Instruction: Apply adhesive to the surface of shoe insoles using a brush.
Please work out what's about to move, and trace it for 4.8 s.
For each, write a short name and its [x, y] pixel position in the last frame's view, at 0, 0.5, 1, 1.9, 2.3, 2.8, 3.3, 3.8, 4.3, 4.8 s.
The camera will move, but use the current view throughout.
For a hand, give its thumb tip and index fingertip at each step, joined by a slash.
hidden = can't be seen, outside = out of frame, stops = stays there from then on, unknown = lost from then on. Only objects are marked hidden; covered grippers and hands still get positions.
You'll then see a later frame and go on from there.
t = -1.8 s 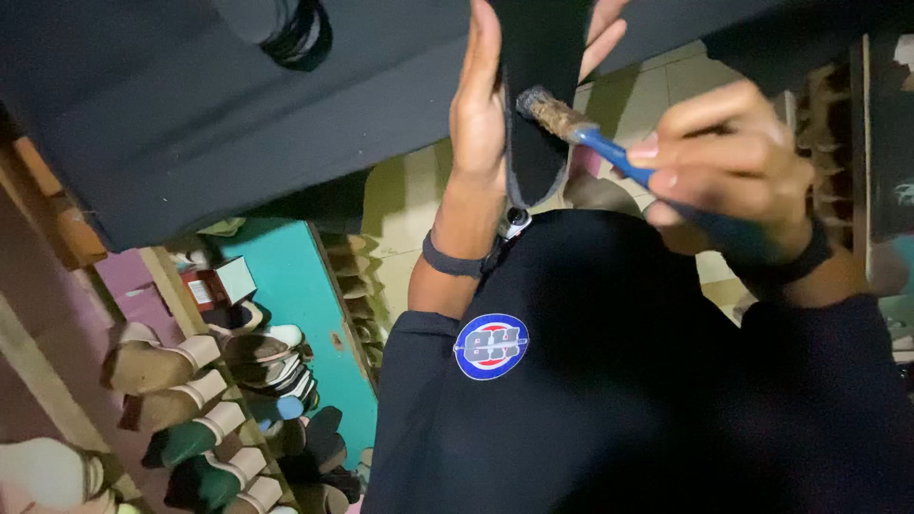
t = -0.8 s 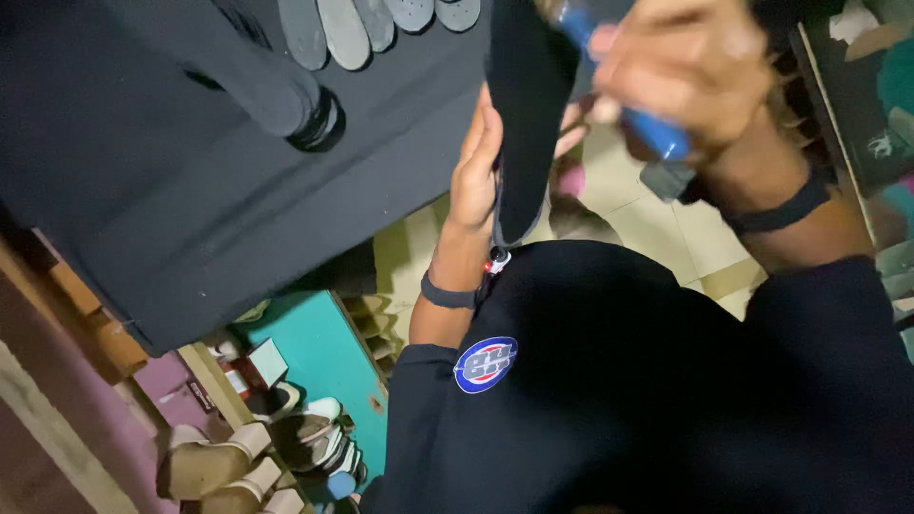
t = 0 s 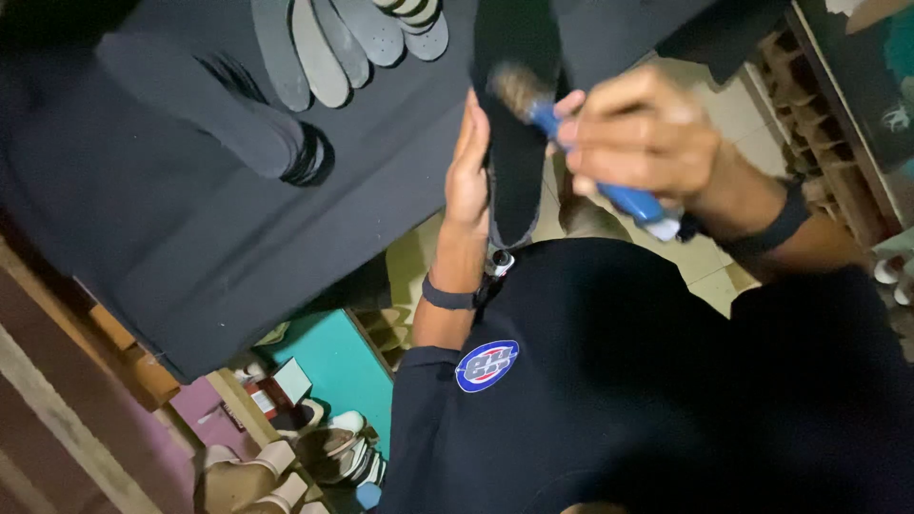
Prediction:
blue-handled glue brush: [578, 146] [754, 43] outside outside outside stops
dark grey insole: [517, 100] [527, 24] outside outside outside outside outside outside outside hidden
left hand: [474, 109]/[500, 69] [481, 41]/outside outside outside outside outside outside outside outside outside
right hand: [563, 185]/[573, 163] [781, 29]/[768, 19] outside [860, 85]/[876, 68] outside outside outside outside outside outside

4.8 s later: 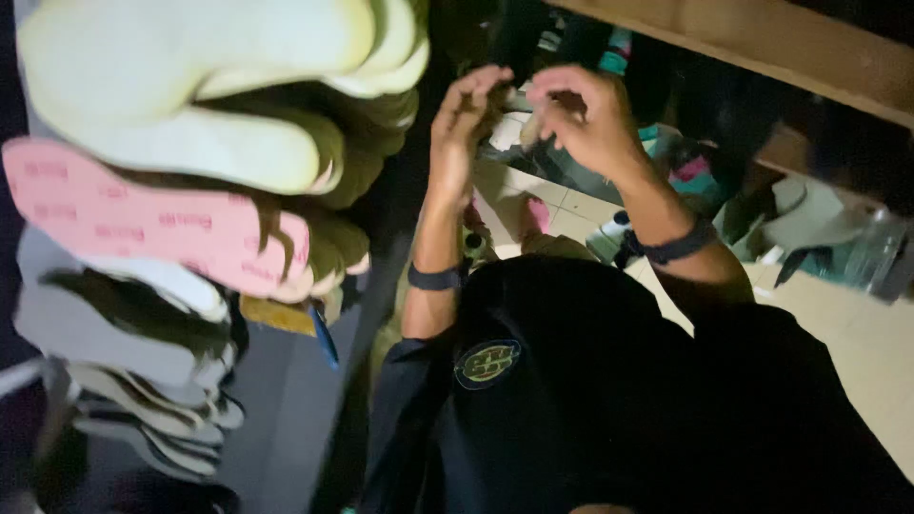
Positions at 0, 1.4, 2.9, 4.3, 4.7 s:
dark grey insole: hidden hidden [156, 489] [249, 489] [262, 438]
left hand: [479, 101]/[493, 73] outside outside outside/[202, 478] [228, 465]/[221, 419]
right hand: [542, 103]/[540, 79] outside [175, 507]/[141, 506] [287, 494]/[261, 488] [338, 347]/[309, 342]

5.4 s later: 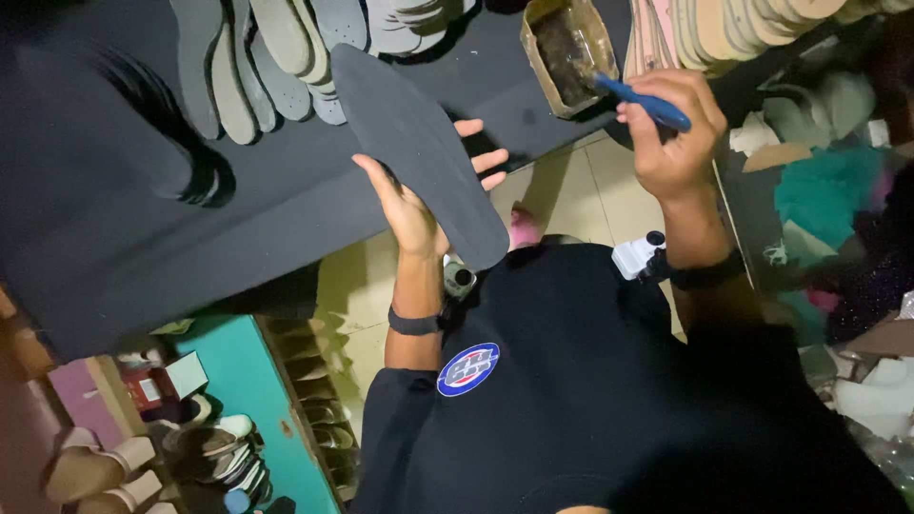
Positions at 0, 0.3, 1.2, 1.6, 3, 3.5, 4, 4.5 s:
blue-handled glue brush: [633, 97] [642, 98] [655, 104] [681, 98] [567, 190] [509, 200] [538, 156] [541, 186]
dark grey insole: [421, 150] [436, 147] [469, 152] [473, 153] [483, 171] [476, 169] [486, 168] [476, 173]
left hand: [355, 161]/[445, 112] [370, 153]/[468, 113] [407, 150]/[484, 102] [422, 148]/[497, 110] [429, 155]/[509, 121] [425, 153]/[494, 119] [441, 164]/[514, 144] [423, 164]/[496, 129]
right hand: [630, 98]/[636, 82] [642, 102]/[648, 91] [666, 110]/[674, 90] [711, 103]/[719, 76] [573, 192]/[565, 174] [507, 219]/[523, 206] [548, 183]/[555, 152] [553, 213]/[553, 193]

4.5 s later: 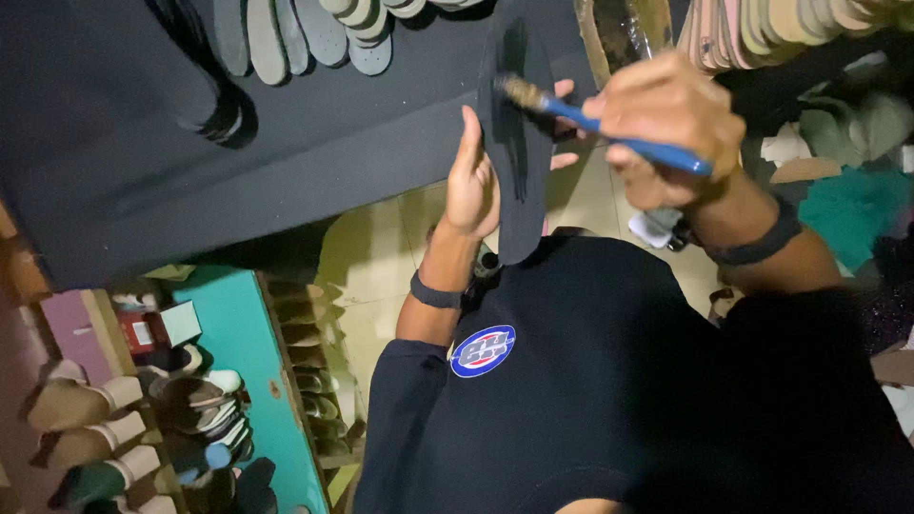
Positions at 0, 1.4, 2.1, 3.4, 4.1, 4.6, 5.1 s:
blue-handled glue brush: [600, 126] [607, 167] [585, 218] [605, 168] [624, 197] [591, 255] [622, 180]
dark grey insole: [517, 126] [511, 140] [507, 136] [516, 132] [522, 143] [514, 133] [531, 143]
left hand: [462, 108]/[545, 81] [446, 118]/[538, 89] [439, 117]/[530, 83] [459, 113]/[534, 72] [468, 112]/[547, 82] [457, 112]/[541, 88] [479, 127]/[562, 107]
right hand: [602, 164]/[607, 141] [600, 194]/[605, 172] [577, 247]/[579, 220] [593, 191]/[608, 175] [624, 211]/[629, 198] [582, 284]/[584, 260] [612, 211]/[629, 181]

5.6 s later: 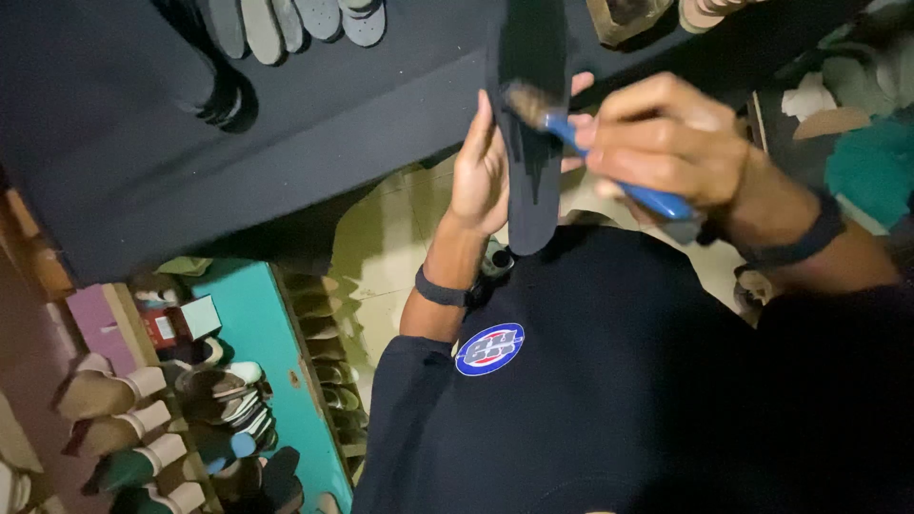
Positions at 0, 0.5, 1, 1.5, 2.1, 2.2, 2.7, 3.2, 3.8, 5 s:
blue-handled glue brush: [593, 150] [576, 186] [573, 208] [583, 156] [603, 152] [602, 139] [596, 191] [574, 215] [575, 207] [575, 159]
dark grey insole: [530, 107] [514, 106] [510, 105] [520, 100] [513, 94] [516, 87] [523, 73] [493, 68] [477, 62] [501, 48]
left hand: [478, 94]/[561, 70] [463, 95]/[540, 65] [458, 92]/[534, 62] [468, 90]/[553, 66] [468, 86]/[531, 38] [471, 91]/[545, 66] [480, 81]/[553, 58] [448, 80]/[522, 42] [430, 68]/[509, 28] [449, 52]/[536, 13]
right hand: [586, 191]/[594, 161] [574, 222]/[574, 192] [573, 236]/[568, 210] [586, 192]/[591, 167] [596, 172]/[605, 142] [596, 159]/[605, 129] [589, 221]/[592, 193] [577, 249]/[578, 222] [574, 238]/[572, 212] [568, 194]/[578, 167]

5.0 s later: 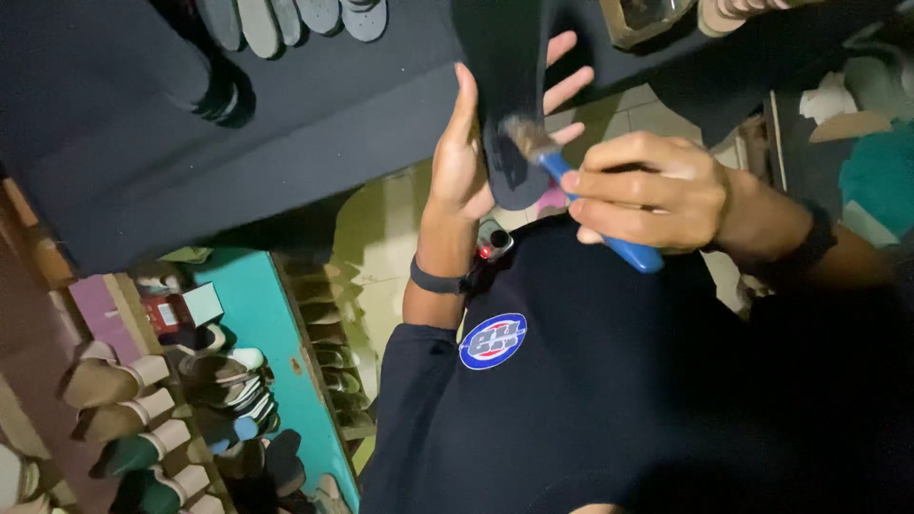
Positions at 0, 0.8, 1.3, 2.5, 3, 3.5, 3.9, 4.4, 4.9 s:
blue-handled glue brush: [578, 190] [597, 220] [584, 226] [615, 215] [611, 212] [604, 227] [604, 208] [611, 182] [644, 171]
dark grey insole: [504, 64] [489, 73] [478, 73] [483, 75] [474, 67] [462, 66] [454, 70] [477, 81] [512, 75]
left hand: [451, 68]/[542, 27] [434, 72]/[515, 27] [421, 76]/[503, 21] [421, 69]/[503, 13] [409, 61]/[490, 7] [406, 65]/[484, 6] [391, 74]/[470, 25] [420, 87]/[499, 36] [473, 99]/[550, 61]
right hand: [570, 224]/[581, 200] [591, 245]/[592, 218] [576, 261]/[587, 235] [610, 239]/[616, 211] [607, 244]/[612, 213] [594, 255]/[606, 234] [597, 231]/[613, 212] [599, 214]/[606, 184] [635, 186]/[640, 152]

